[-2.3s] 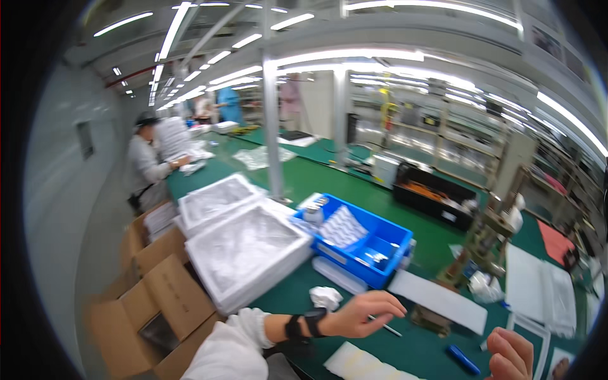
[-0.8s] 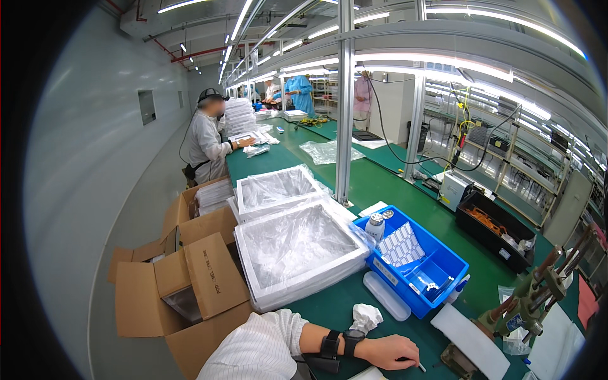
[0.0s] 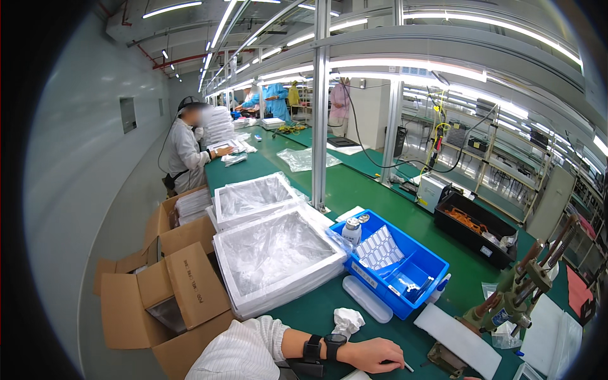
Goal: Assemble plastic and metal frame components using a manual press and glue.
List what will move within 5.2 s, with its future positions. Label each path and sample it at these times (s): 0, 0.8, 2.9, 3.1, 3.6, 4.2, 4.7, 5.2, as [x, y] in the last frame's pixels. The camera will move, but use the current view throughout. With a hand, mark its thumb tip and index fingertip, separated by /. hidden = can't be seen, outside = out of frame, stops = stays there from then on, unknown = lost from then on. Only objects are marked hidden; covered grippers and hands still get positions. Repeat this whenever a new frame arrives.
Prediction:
left hand: [397, 366]/[399, 368] [395, 358]/[401, 358] [405, 372]/[406, 369] [406, 375]/[409, 370] outside outside outside [380, 352]/[388, 348]
right hand: outside/[465, 378] outside outside outside outside outside outside outside

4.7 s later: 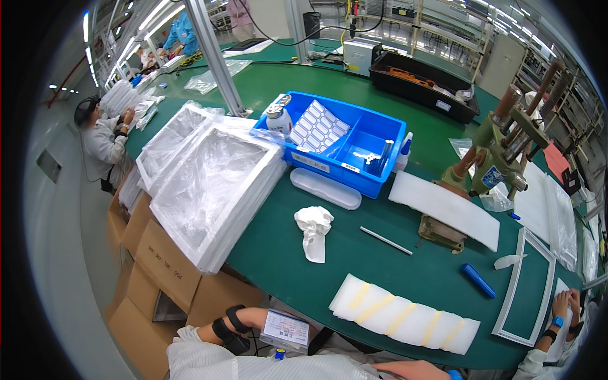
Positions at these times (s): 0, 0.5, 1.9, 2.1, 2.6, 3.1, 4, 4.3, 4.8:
left hand: [284, 338]/[305, 328] [364, 246]/[372, 238] [382, 244]/[388, 236] stops
right hand: outside/[377, 370] [503, 257]/[500, 252] [466, 282]/[475, 266] [467, 279]/[477, 264] [470, 273]/[474, 262] stops

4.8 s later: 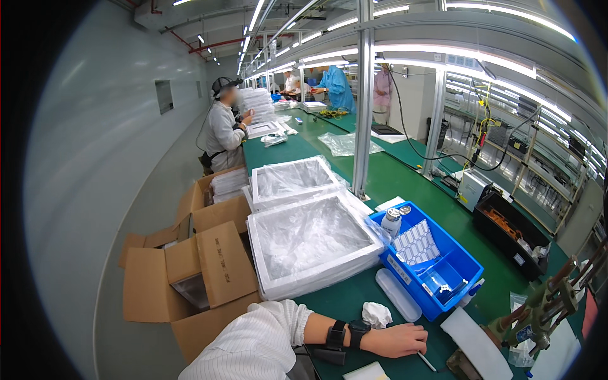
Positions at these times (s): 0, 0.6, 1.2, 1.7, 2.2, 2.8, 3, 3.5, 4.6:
thin silver metal rod: [424, 359] [427, 353] [430, 351] [430, 353] [428, 352] [437, 347] [435, 350] [429, 348] [435, 356]
left hand: [413, 354]/[422, 352] [409, 351]/[423, 350] [419, 348]/[431, 345] [417, 350]/[428, 348] [406, 344]/[417, 345] [412, 340]/[431, 339] [412, 341]/[427, 343] [416, 343]/[428, 344] [300, 276]/[297, 266]

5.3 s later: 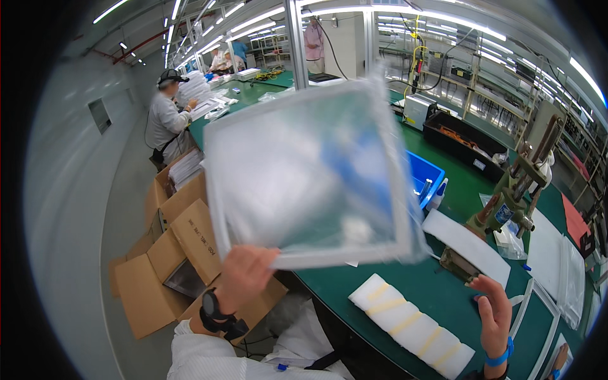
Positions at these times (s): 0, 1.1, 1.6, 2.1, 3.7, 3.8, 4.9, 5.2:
white rectangular plastic frame: [306, 176] [454, 222] [445, 220] [310, 140] [440, 214] [444, 212] [476, 208] [487, 206]
clear plastic bag: [309, 176] [463, 227] [462, 219] hidden [504, 290] [483, 290] [199, 277] [176, 281]
left hand: [275, 264]/[275, 249] [344, 235]/[348, 208] [337, 241]/[339, 230] [250, 211]/[257, 206] [468, 325]/[482, 312] [450, 303]/[468, 293] [194, 289]/[189, 288] [210, 239]/[211, 226]
right hand: [481, 298]/[480, 278] [514, 290]/[515, 277] [516, 281]/[521, 269] unknown

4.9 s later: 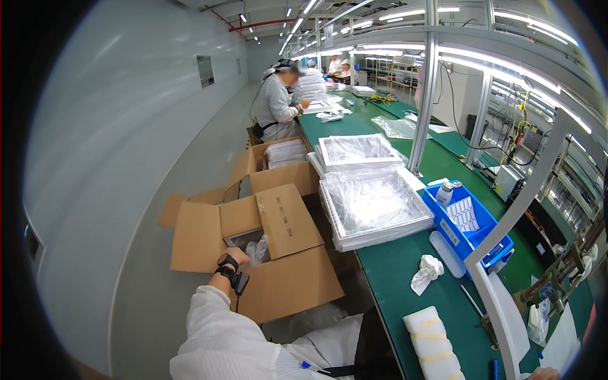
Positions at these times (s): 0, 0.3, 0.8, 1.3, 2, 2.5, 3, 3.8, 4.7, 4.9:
white rectangular plastic frame: [527, 270] [536, 270] [548, 310] [484, 346] [481, 343] stops
thin silver metal rod: [472, 301] [472, 301] [472, 301] [472, 301] [472, 301] [472, 301] [472, 301] [471, 305] [454, 290] [457, 280]
blue pen-shaped tester: [495, 369] [495, 369] [495, 369] [495, 369] [495, 369] [495, 369] [495, 369] [496, 378] [512, 373] [517, 362]
left hand: [245, 257]/[240, 254] [299, 221]/[303, 211] [469, 294]/[487, 281] [467, 293]/[474, 291] [398, 327]/[445, 297] [403, 334]/[447, 308] [410, 329]/[450, 302] [461, 299]/[465, 298] [446, 287]/[447, 284] [443, 274]/[444, 271]

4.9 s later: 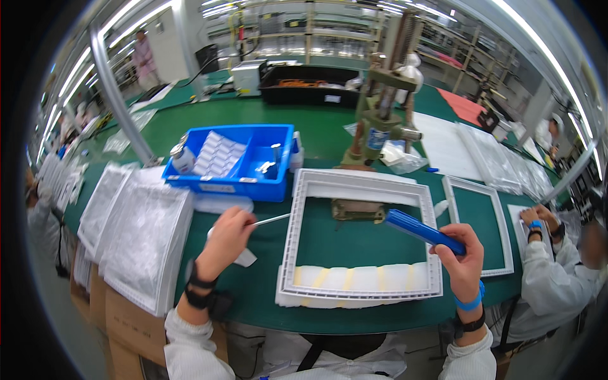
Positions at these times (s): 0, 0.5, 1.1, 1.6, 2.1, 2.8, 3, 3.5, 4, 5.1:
thin silver metal rod: [269, 220] [312, 173] [369, 197] [361, 205] [366, 207] [369, 227] [382, 217] [375, 222] [387, 230] [379, 219]
blue pen-shaped tester: [425, 232] [444, 214] [410, 211] [399, 220] [400, 219] [376, 253] [386, 251] stops
left hand: [253, 227]/[251, 224] [293, 197]/[302, 158] [346, 206]/[359, 192] [344, 213]/[357, 202] [347, 213]/[362, 204] [374, 234]/[358, 230] [376, 226]/[364, 223] [374, 232]/[365, 226] [383, 240]/[371, 235] [359, 222]/[364, 216]
right hand: [437, 244]/[443, 227] [450, 195]/[426, 171] [410, 220]/[394, 190] [399, 229]/[382, 203] [402, 228]/[384, 203] [385, 246]/[379, 238] [399, 217]/[390, 211] [387, 228]/[378, 220] [391, 232]/[387, 226] [382, 229]/[373, 212]

